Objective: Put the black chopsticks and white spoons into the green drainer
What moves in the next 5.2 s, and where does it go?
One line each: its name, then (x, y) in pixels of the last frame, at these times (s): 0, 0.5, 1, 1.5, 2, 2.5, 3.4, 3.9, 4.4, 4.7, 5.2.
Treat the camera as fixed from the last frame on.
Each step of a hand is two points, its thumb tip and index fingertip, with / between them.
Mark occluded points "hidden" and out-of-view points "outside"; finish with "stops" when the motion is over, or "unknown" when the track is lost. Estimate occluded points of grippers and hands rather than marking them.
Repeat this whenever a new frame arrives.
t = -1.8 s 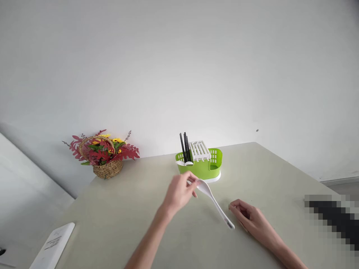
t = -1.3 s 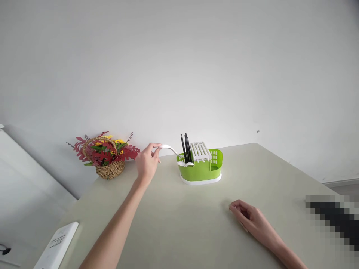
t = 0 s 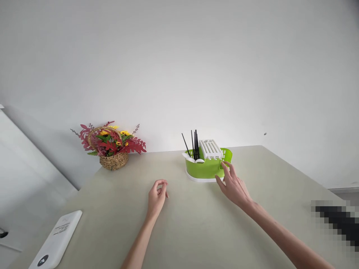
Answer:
green drainer: (208, 164) (209, 163) (237, 157) (247, 154) stops
left hand: (166, 183)/(166, 185) (169, 187)/(170, 189) (171, 186)/(171, 190) (172, 185)/(172, 189) (175, 187)/(176, 190) (175, 190)/(177, 191) (174, 191)/(177, 191) (174, 190)/(175, 190) (173, 201)/(175, 201) stops
right hand: (218, 176)/(220, 164) (218, 174)/(222, 166) (246, 168)/(251, 160) (255, 168)/(269, 155) (222, 188)/(226, 177) (219, 187)/(223, 177) unknown

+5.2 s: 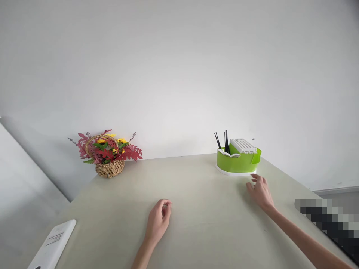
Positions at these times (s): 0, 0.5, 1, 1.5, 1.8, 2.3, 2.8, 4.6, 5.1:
green drainer: (238, 159) (238, 159) (238, 160) (235, 162) (227, 166) (204, 176) (194, 183) stops
bunch of black chopsticks: (225, 143) (225, 143) (225, 143) (225, 143) (225, 143) (225, 143) (225, 143) (125, 237) (121, 256)
left hand: (171, 205)/(171, 206) (170, 205)/(171, 206) (171, 205)/(172, 206) (170, 206)/(172, 206) (169, 205)/(171, 206) (169, 206)/(171, 206) (152, 169)/(157, 170) (137, 181)/(136, 182) (133, 200)/(134, 200)
right hand: (248, 182)/(251, 175) (250, 175)/(256, 161) (251, 179)/(252, 162) (246, 183)/(247, 165) (240, 189)/(237, 170) (223, 204)/(216, 181) (216, 216)/(213, 191) (228, 217)/(225, 208) (228, 217)/(224, 210)

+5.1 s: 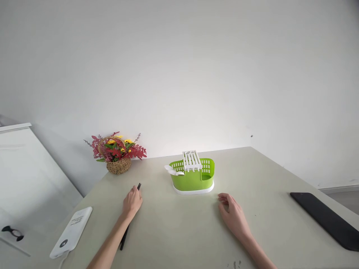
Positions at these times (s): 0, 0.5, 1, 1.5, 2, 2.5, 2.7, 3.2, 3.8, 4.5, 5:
bunch of black chopsticks: (128, 221) (124, 229) stops
bunch of white spoons: (174, 171) (174, 171) (174, 171) (174, 171) (174, 171) (182, 172) (182, 172) (182, 171) (173, 166) (154, 194) (145, 207)
left hand: (139, 191)/(140, 192) (140, 191)/(136, 188) (152, 174)/(153, 168) (167, 166)/(172, 157) (177, 166)/(184, 164) (185, 176)/(183, 172) (188, 176)/(184, 173) (187, 174)/(182, 175) (172, 160)/(166, 166) unknown

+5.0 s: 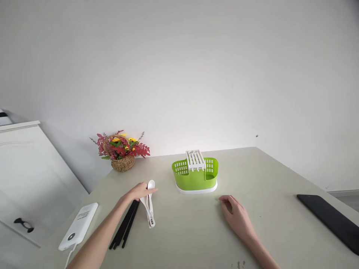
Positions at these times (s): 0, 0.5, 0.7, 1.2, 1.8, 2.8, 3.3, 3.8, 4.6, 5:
green drainer: (196, 176) (196, 176) (196, 176) (196, 176) (196, 176) (177, 166) (154, 167) (150, 167) stops
bunch of black chopsticks: (126, 223) (126, 223) (126, 223) (126, 223) (126, 223) (126, 223) (126, 223) (126, 223) (126, 223) (132, 212)
left hand: (159, 191)/(147, 196) (159, 192)/(148, 198) (159, 190)/(150, 199) (157, 185)/(152, 190) (174, 159)/(175, 157) (180, 159)/(179, 151) (155, 160)/(155, 152) (157, 169)/(157, 162) (129, 215)/(126, 211) (133, 221)/(123, 214)

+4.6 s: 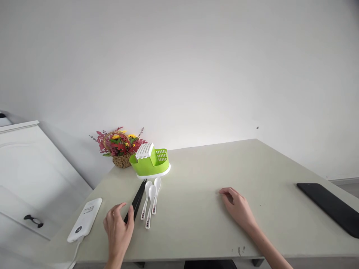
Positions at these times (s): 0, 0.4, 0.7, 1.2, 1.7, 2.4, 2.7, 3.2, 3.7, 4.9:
bunch of black chopsticks: (136, 203) (132, 205) (131, 206) (127, 207) (129, 203) (129, 196) (129, 191) (121, 179) (189, 174) (192, 186)
left hand: (131, 208)/(128, 205) (136, 214)/(126, 208) (135, 215)/(126, 209) (131, 216)/(124, 211) (129, 210)/(126, 208) (124, 207)/(125, 203) (124, 207)/(125, 205) (140, 185)/(131, 201) (200, 178)/(193, 193) (188, 202)/(189, 193)

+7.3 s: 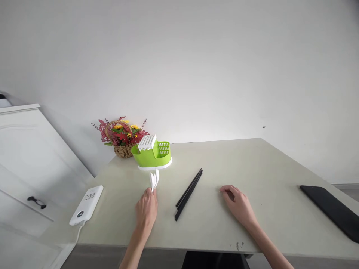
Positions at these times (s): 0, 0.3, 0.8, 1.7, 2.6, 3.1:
green drainer: (152, 154) (152, 154) (152, 154) (152, 154) (154, 153) (165, 151)
bunch of white spoons: (154, 182) (168, 176) (210, 184) (214, 187) (213, 197) (213, 197)
left hand: (154, 191)/(153, 196) (169, 189)/(169, 195) (207, 194)/(207, 196) (210, 202)/(211, 196) (154, 143)/(152, 139) (169, 145)/(167, 141)

